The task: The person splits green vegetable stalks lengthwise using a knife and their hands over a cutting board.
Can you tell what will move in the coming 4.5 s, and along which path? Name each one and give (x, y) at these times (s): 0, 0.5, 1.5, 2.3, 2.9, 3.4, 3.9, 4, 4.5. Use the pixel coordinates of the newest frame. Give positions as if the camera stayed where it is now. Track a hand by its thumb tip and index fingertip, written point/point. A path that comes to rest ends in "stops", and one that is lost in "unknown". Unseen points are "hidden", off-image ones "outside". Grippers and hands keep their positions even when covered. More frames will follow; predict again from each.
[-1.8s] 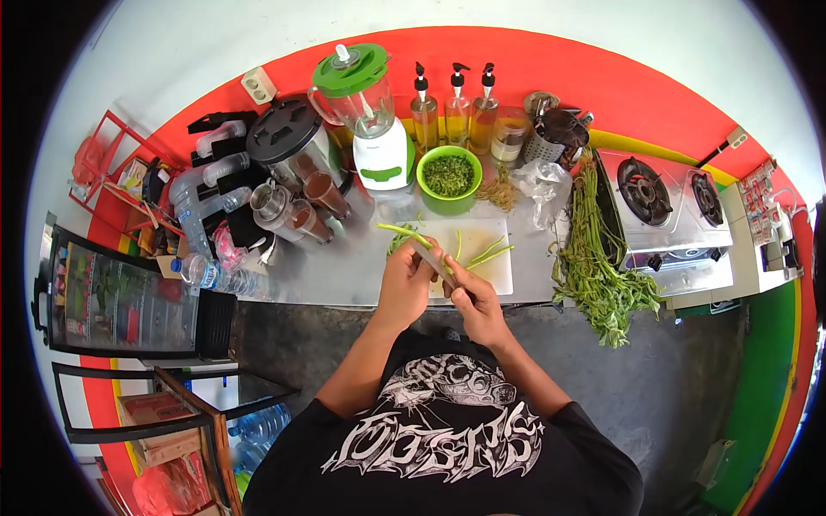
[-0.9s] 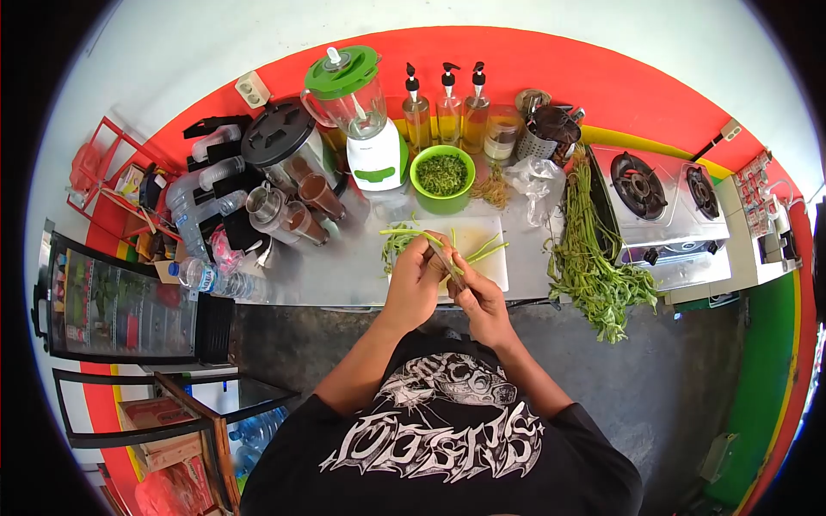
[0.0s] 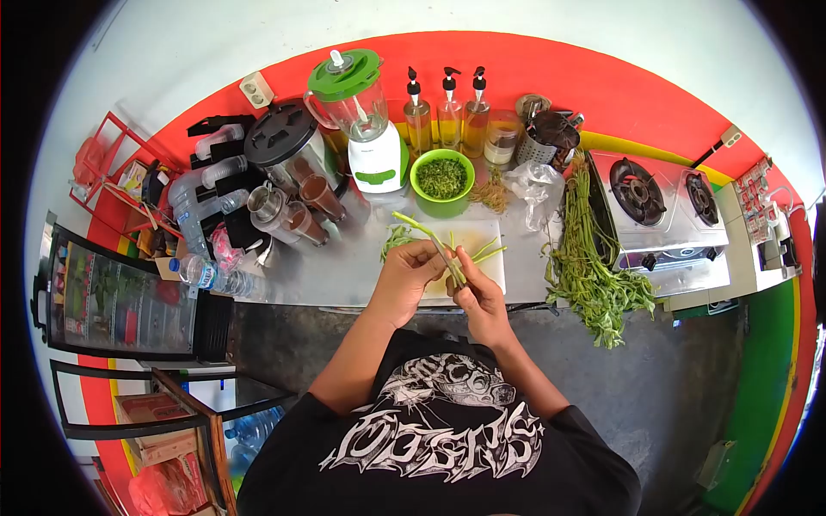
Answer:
kitchen knife: (450, 263) (447, 269) (440, 266) (436, 273) (438, 273) (439, 270) (441, 267) (437, 267) (428, 273)
green vegetable stalk: (432, 236) (437, 240) (439, 242) (437, 247) (442, 260) (444, 263) (440, 263) (438, 263) (429, 273)
left hand: (446, 253)/(450, 256) (443, 268)/(446, 263) (442, 271)/(442, 268) (440, 253)/(447, 262) (445, 267)/(446, 269) (442, 260)/(444, 268) (431, 252)/(432, 266) (428, 248)/(429, 262) (420, 256)/(421, 270)
right hand: (458, 293)/(458, 250) (452, 297)/(461, 249) (447, 295)/(449, 254) (448, 299)/(451, 257) (448, 300)/(446, 262) (449, 300)/(449, 256) (443, 293)/(441, 250) (442, 292)/(439, 251) (431, 293)/(429, 252)

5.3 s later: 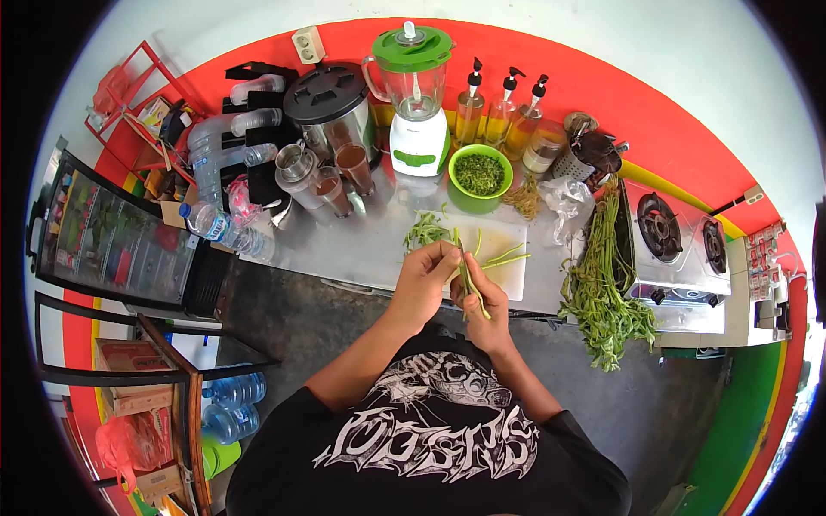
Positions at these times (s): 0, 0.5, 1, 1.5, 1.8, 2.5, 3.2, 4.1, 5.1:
kitchen knife: (463, 272) (454, 270) (440, 271) (443, 258) (449, 257) (463, 263) (455, 267) (455, 264) (455, 229)
green vegetable stalk: (467, 275) (468, 281) (454, 272) (456, 280) (461, 281) (475, 289) (465, 285) (457, 275) (485, 263)
left hand: (456, 248)/(458, 268) (457, 254)/(462, 272) (443, 243)/(450, 258) (448, 248)/(452, 261) (449, 245)/(450, 257) (469, 254)/(470, 262) (457, 250)/(461, 262) (448, 242)/(457, 253) (458, 243)/(469, 240)
right hand: (466, 296)/(464, 253) (463, 299)/(464, 258) (457, 295)/(456, 255) (455, 290)/(454, 251) (458, 288)/(456, 250) (473, 293)/(471, 256) (465, 294)/(462, 258) (459, 290)/(455, 254) (473, 267)/(480, 230)

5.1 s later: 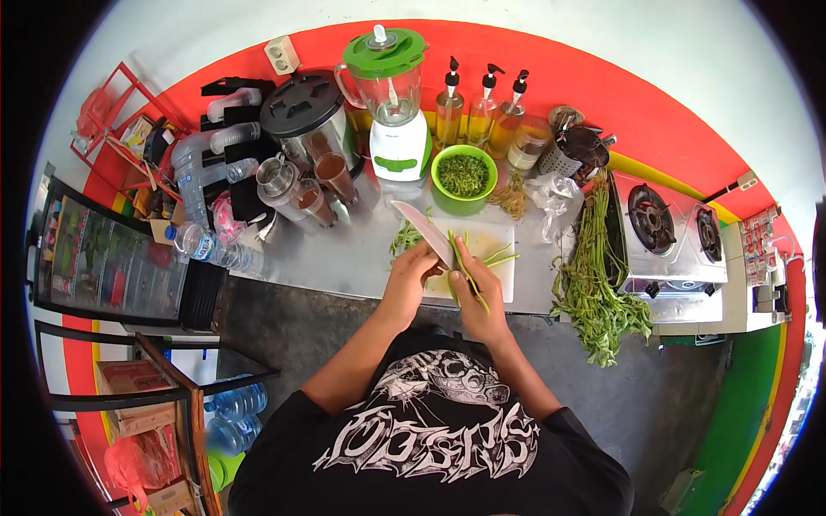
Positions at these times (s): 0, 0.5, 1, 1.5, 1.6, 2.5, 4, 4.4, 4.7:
kitchen knife: (435, 240) (438, 241) (468, 217) (493, 250) (494, 249) (448, 246) (470, 250) (478, 249) (482, 249)
green vegetable stalk: (467, 273) (443, 265) (413, 243) hidden hidden hidden hidden hidden hidden
green vegetable stalk: (466, 239) (466, 239) (466, 239) (466, 239) (464, 248) (428, 204) (471, 216) (475, 211) (481, 217)
left hand: (439, 255)/(450, 250) (442, 272)/(442, 275) (426, 260)/(425, 258) (455, 274)/(453, 264) (455, 273)/(452, 265) (441, 226)/(441, 224) (471, 238)/(474, 239) (479, 240)/(482, 239) (477, 233)/(480, 236)
right hand: (456, 278)/(461, 239) (459, 277)/(458, 242) (476, 248)/(483, 225) (494, 283)/(505, 269) (495, 280)/(506, 267) (460, 268)/(455, 236) (484, 283)/(478, 247) (486, 279)/(482, 242) (492, 279)/(487, 240)

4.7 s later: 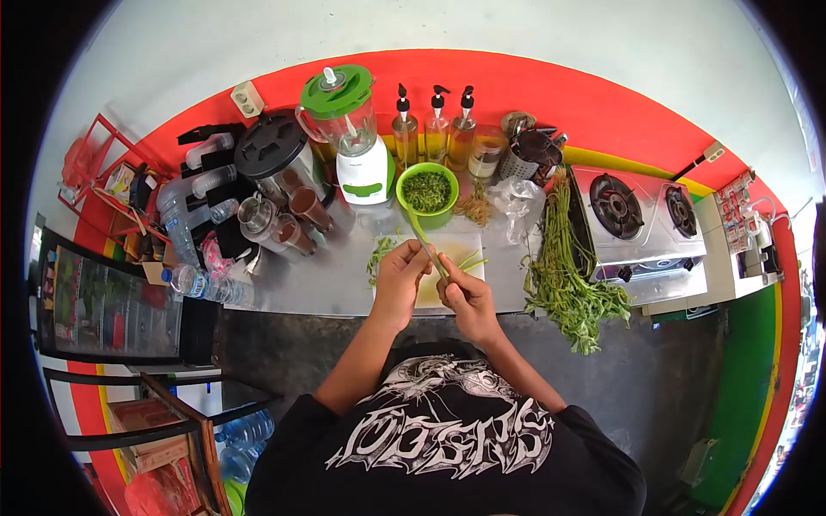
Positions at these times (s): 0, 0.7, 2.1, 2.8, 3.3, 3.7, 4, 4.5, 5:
kitchen knife: (436, 262) (433, 258) (426, 261) (432, 257) (432, 256) (416, 256) (413, 254) (412, 242) (419, 227)
green vegetable stalk: (423, 237) (428, 248) (425, 254) (435, 254) (441, 256) (436, 256) (430, 257) (431, 263) (436, 278)
left hand: (429, 249)/(433, 252) (431, 249)/(434, 257) (422, 246)/(428, 257) (430, 252)/(436, 254) (437, 262)/(439, 259) (432, 266)/(438, 253) (427, 269)/(431, 251) (428, 267)/(433, 255) (436, 269)/(439, 251)
right hand: (447, 287)/(441, 254) (447, 289)/(441, 255) (440, 292)/(435, 259) (445, 286)/(442, 252) (443, 284)/(448, 246) (434, 281)/(443, 241) (431, 280)/(437, 244) (431, 272)/(441, 235) (435, 256)/(444, 223)

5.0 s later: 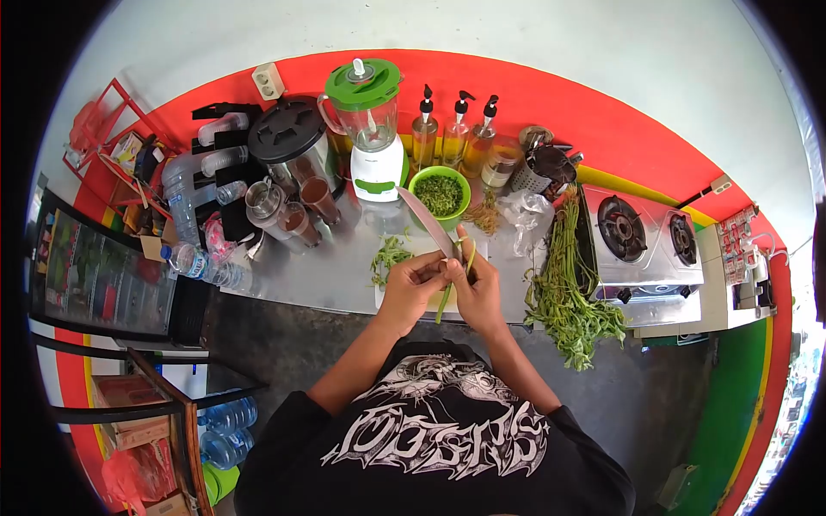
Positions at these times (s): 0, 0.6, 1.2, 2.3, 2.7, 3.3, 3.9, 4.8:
kitchen knife: (436, 231) (435, 224) (407, 267) (506, 273) (486, 246) (442, 227) (443, 228) (444, 234)
green vegetable stalk: (449, 284) (424, 284) (398, 281) hidden hidden hidden hidden hidden
green vegetable stalk: (479, 265) (479, 265) (479, 265) (478, 261) (486, 226) (460, 161) (480, 144) (496, 193)
left hand: (450, 274)/(454, 257) (424, 274)/(429, 260) (392, 275)/(390, 270) (452, 272)/(451, 271) (450, 250)/(456, 253) (420, 239)/(427, 234) (419, 237)/(426, 235) (436, 246)/(443, 231)
right hand: (450, 262)/(462, 230) (446, 251)/(445, 240) (406, 285)/(407, 283) (499, 286)/(492, 289) (493, 264)/(475, 264) (455, 248)/(437, 231) (457, 250)/(435, 230) (457, 263)/(454, 231)

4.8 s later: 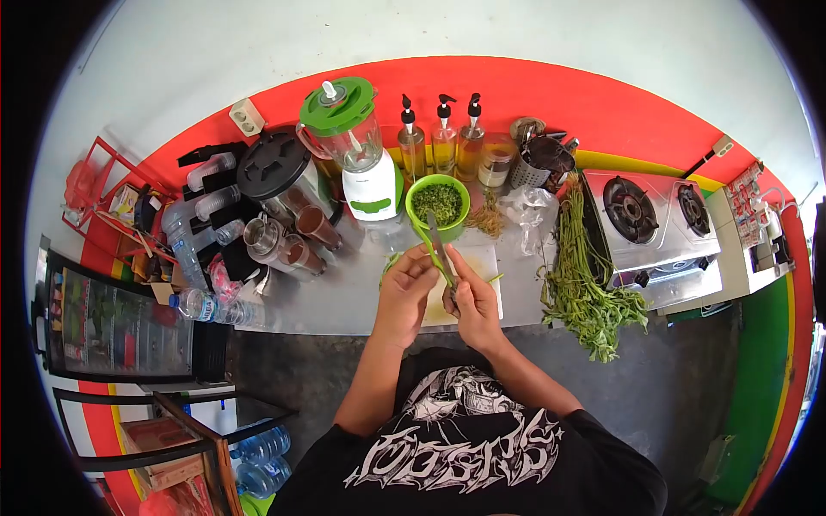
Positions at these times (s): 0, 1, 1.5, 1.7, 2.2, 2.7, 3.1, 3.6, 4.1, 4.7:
kitchen knife: (440, 252) (414, 277) (399, 270) (396, 268) (395, 255) (451, 222) (463, 244) (465, 246) (467, 248) (474, 250)
green vegetable stalk: (432, 252) (420, 260) (410, 259) (413, 257) (422, 249) (441, 265) (447, 266) (447, 265) (456, 257) (463, 257)
left hand: (432, 266)/(437, 249) (421, 272)/(425, 275) (407, 266)/(416, 264) (405, 267)/(417, 260) (420, 284)/(419, 288) (426, 295)/(427, 289) (436, 295)/(430, 285) (448, 298)/(441, 292) (435, 289)/(435, 291) (413, 281)/(419, 283)
right hand: (457, 280)/(450, 246) (438, 297)/(435, 261) (429, 296)/(426, 259) (431, 295)/(429, 256) (432, 294)/(432, 260) (466, 262)/(472, 237) (449, 276)/(449, 272) (449, 278)/(451, 279) (448, 275)/(452, 278) (458, 273)/(460, 277)

